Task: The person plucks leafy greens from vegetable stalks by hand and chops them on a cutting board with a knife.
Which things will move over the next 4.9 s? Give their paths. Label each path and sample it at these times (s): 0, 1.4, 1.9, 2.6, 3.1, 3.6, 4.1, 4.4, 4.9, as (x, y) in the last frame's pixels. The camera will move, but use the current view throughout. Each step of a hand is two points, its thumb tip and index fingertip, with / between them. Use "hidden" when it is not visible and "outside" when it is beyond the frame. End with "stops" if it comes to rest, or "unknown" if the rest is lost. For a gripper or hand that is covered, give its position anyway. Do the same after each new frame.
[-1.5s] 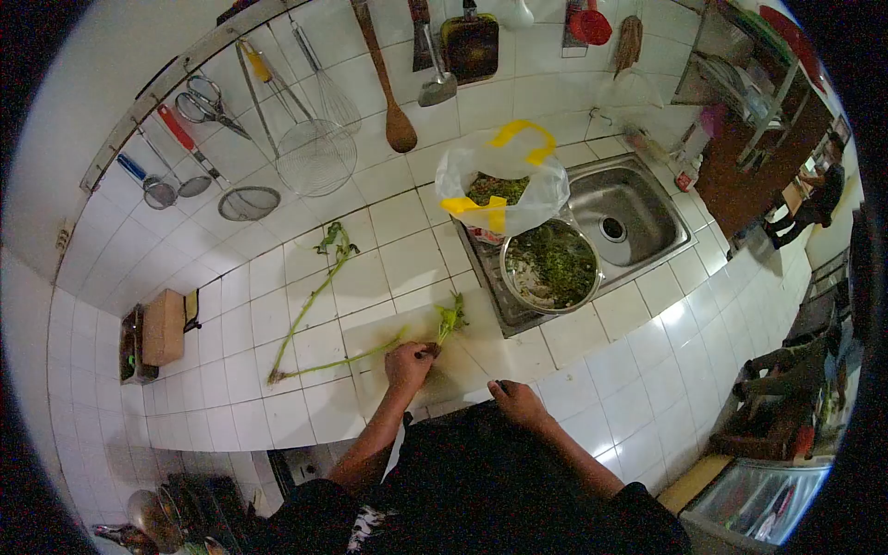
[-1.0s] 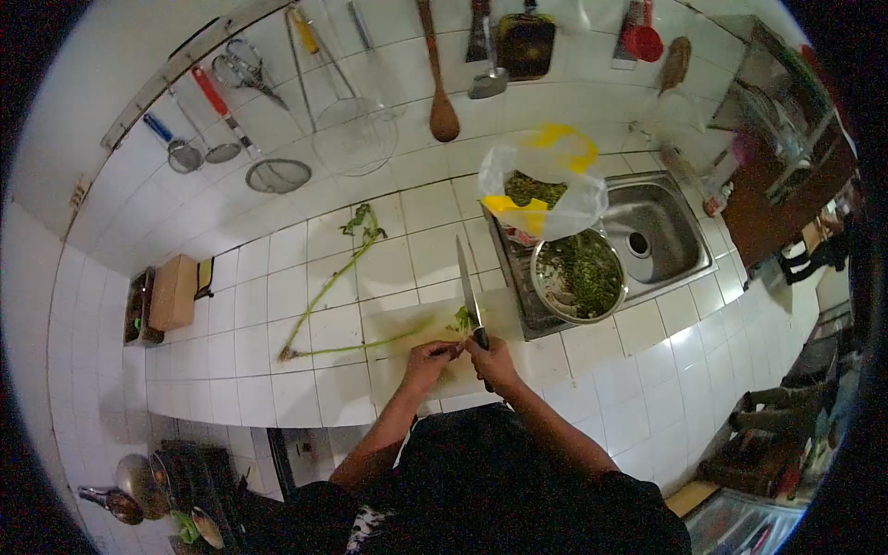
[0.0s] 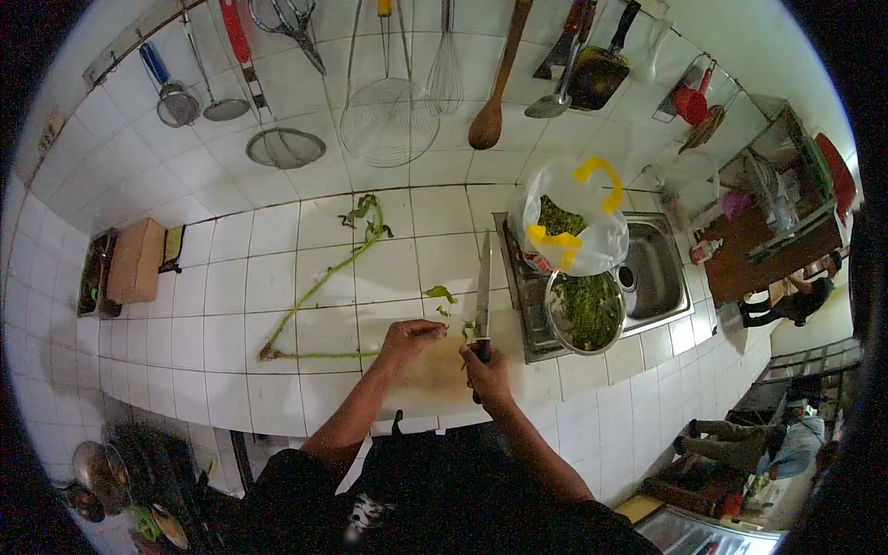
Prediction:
kitchen knife with black handle: (484, 305) (474, 290) (491, 299) (521, 321) (508, 329) (501, 328) (510, 326) (482, 284) (461, 301)
leafy green sprig: (470, 333) (468, 321) (491, 325) (508, 354) (506, 350) (485, 349) (493, 362) (470, 309) (454, 329)
left hand: (440, 333)/(442, 329) (451, 325)/(454, 327) (461, 337)/(458, 333) (453, 342)/(450, 337) (473, 345)/(468, 339) (470, 362)/(469, 359) (423, 291)/(420, 293) (419, 290)/(417, 291) (442, 336)/(444, 333)
right hand: (464, 346)/(467, 357) (460, 339)/(464, 343) (475, 347)/(481, 355) (499, 366)/(503, 375) (491, 369)/(494, 376) (483, 373)/(484, 379) (487, 364)/(489, 373) (464, 315)/(474, 324) (448, 345)/(455, 345)

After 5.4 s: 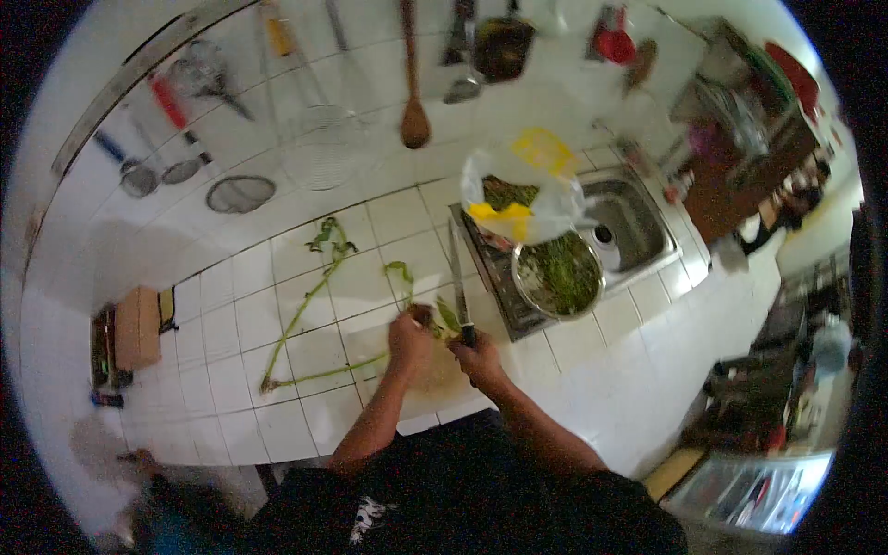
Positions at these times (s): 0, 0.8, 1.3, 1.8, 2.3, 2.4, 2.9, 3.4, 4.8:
kitchen knife with black handle: (461, 293) (442, 269) (467, 316) (477, 330) (477, 323) (479, 311) (473, 304) (403, 250) (490, 360)
leafy green sprig: (444, 319) (434, 329) (426, 313) (406, 280) stops
bare green vegetable stalk: (340, 369) (340, 369) (340, 369) (346, 369) (382, 361) (388, 363) (398, 378) (394, 355) (393, 369)
left hand: (422, 320)/(419, 317) (413, 333)/(404, 330) (427, 322)/(423, 312) (408, 356)/(399, 344) (442, 333)/(439, 325) (450, 335)/(446, 327) (453, 344)/(453, 336) (395, 316)/(398, 311) (427, 355)/(428, 346)
right hand: (451, 338)/(456, 345) (435, 300)/(440, 302) (464, 349)/(465, 351) (475, 358)/(478, 360) (469, 352)/(473, 354) (467, 340)/(470, 342) (461, 339)/(469, 339) (414, 291)/(429, 290) (491, 376)/(495, 389)

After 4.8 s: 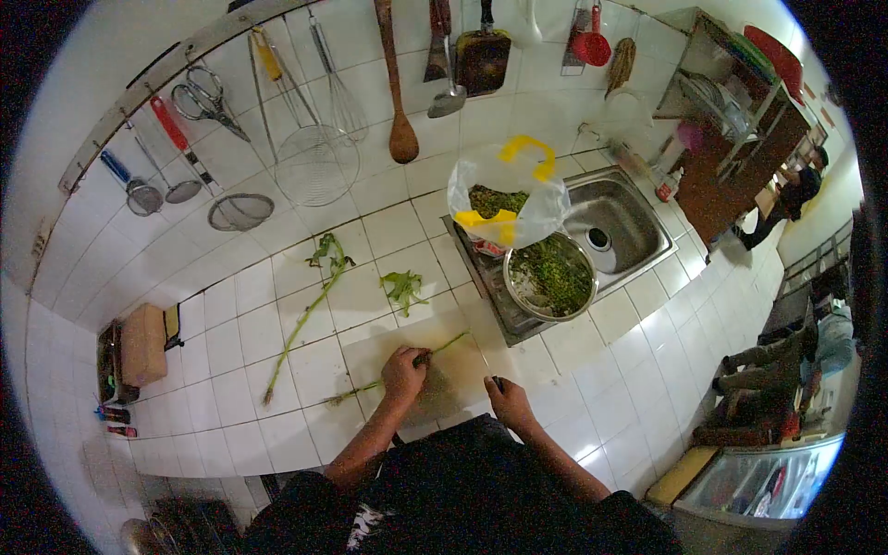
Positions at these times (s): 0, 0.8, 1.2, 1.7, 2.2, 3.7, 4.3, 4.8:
kitchen knife with black handle: (486, 364) (460, 382) (466, 382) (491, 379) (503, 383) (499, 382) (481, 389) (480, 387)
bare green vegetable stalk: (391, 376) (385, 380) (379, 383) (403, 356) (414, 371) (439, 366) (429, 371) (429, 370)
bunch of short green stalk pieces: hidden hidden (446, 317) (453, 306) (463, 338) (466, 343) (462, 347) (459, 346)
left hand: (424, 361)/(424, 352) (424, 359)/(423, 352) (425, 356)/(421, 350) (456, 312)/(449, 300) (449, 352)/(452, 339) (454, 362)/(447, 349) (435, 377)/(431, 370) (434, 375)/(431, 370)
right hand: (487, 379)/(493, 392) (469, 397)/(479, 409) (471, 398)/(481, 404) (501, 402)/(503, 414) (514, 400)/(514, 407) (511, 400)/(517, 413) (495, 404)/(506, 413) (488, 400)/(499, 406)

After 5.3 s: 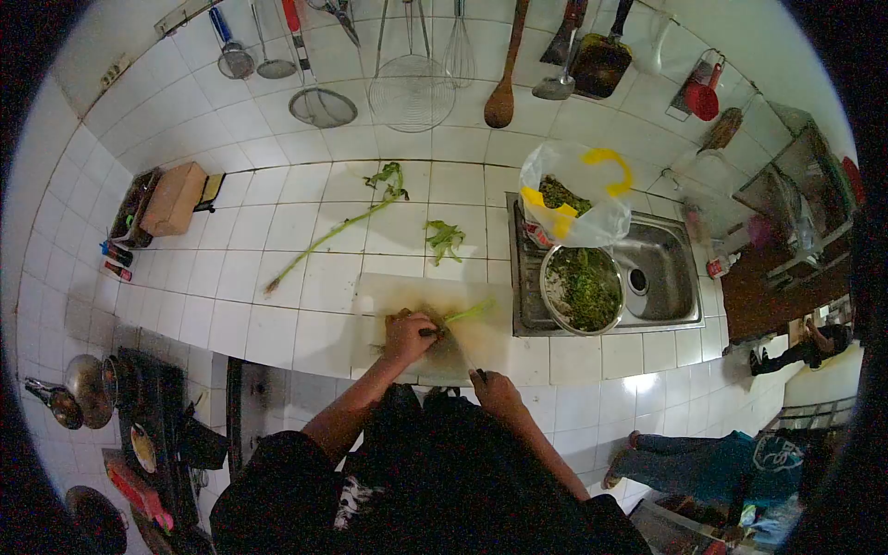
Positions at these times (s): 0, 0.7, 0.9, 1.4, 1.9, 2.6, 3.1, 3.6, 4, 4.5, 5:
kitchen knife with black handle: (468, 357) (474, 361) (471, 368) (437, 367) (428, 357) (454, 347) (488, 360) (492, 356) (472, 327) (461, 349) (484, 355)
bare green vegetable stalk: (433, 327) (425, 323) (415, 326) (404, 330) (400, 329) (406, 326) (393, 323) (387, 326) (423, 310) (422, 333) (444, 337)
left hand: (434, 337)/(432, 330) (440, 327)/(431, 311) (419, 338)/(413, 318) (399, 336)/(395, 329) (396, 337)/(394, 330) (410, 325)/(406, 313) (447, 310)/(447, 305) (388, 336)/(384, 326) (424, 311)/(426, 311) (429, 336)/(426, 331) (463, 323)/(463, 307)
right hand: (473, 372)/(480, 381) (481, 380)/(487, 392) (476, 385)/(483, 396) (447, 384)/(455, 389) (436, 371)/(445, 380) (468, 376)/(476, 387) (492, 375)/(497, 388) (498, 371)/(501, 383) (487, 361)/(488, 374) (469, 370)/(475, 383) (486, 379)/(489, 390)

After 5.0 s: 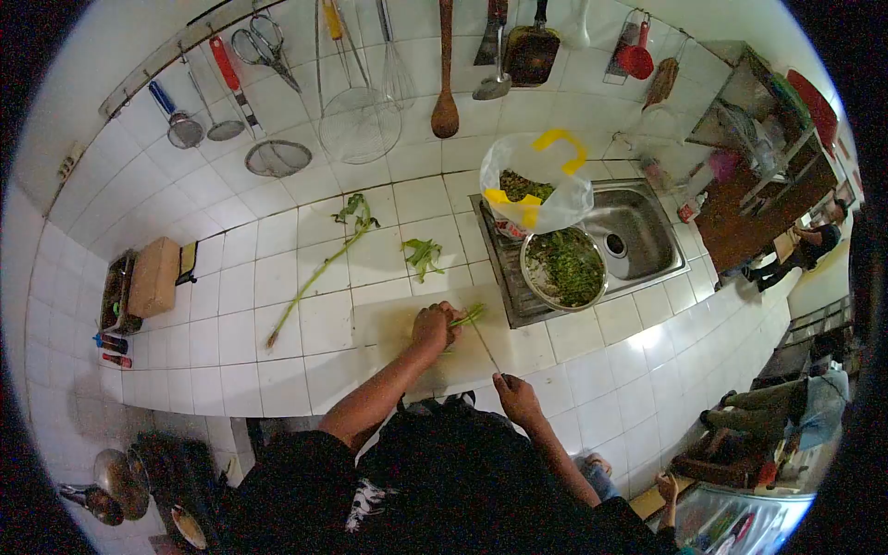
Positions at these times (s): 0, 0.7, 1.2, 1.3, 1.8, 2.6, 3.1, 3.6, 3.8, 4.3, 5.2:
bare green vegetable stalk: (447, 347) (440, 350) (449, 344) (449, 341) (453, 329) stops
bunch of short green stalk pieces: (468, 316) (392, 322) stops
left hand: (460, 329)/(457, 315) (433, 351)/(433, 336) (441, 350)/(443, 339) (444, 347)/(445, 334) (455, 332)/(455, 323) (458, 329)/(460, 321) (458, 330)/(460, 320) (460, 330)/(459, 323) stops

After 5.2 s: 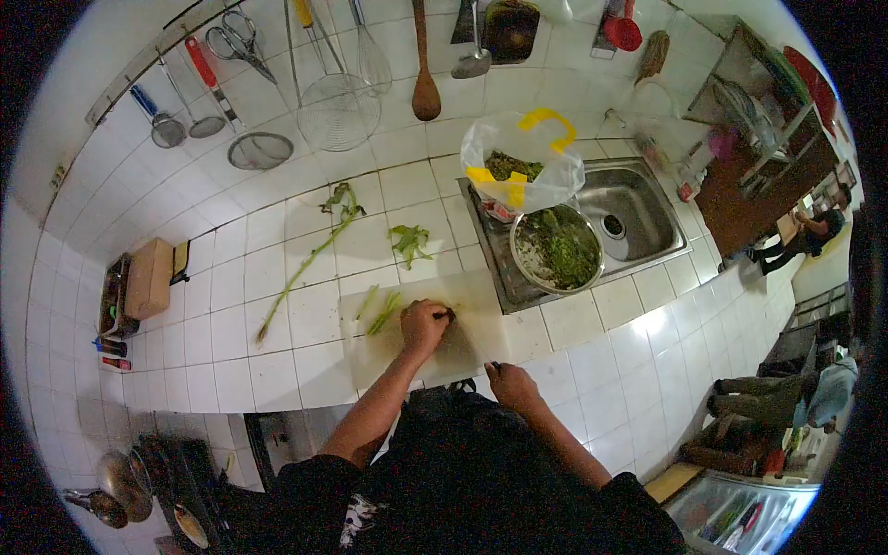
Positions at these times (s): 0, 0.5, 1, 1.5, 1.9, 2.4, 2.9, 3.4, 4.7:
right hand: (487, 361)/(494, 372) (492, 367)/(501, 380) (482, 362)/(492, 376) (482, 369)/(492, 380) (471, 365)/(483, 378) (484, 368)/(493, 381) (482, 380)/(491, 398) (483, 371)/(491, 381) (476, 380)/(482, 394)

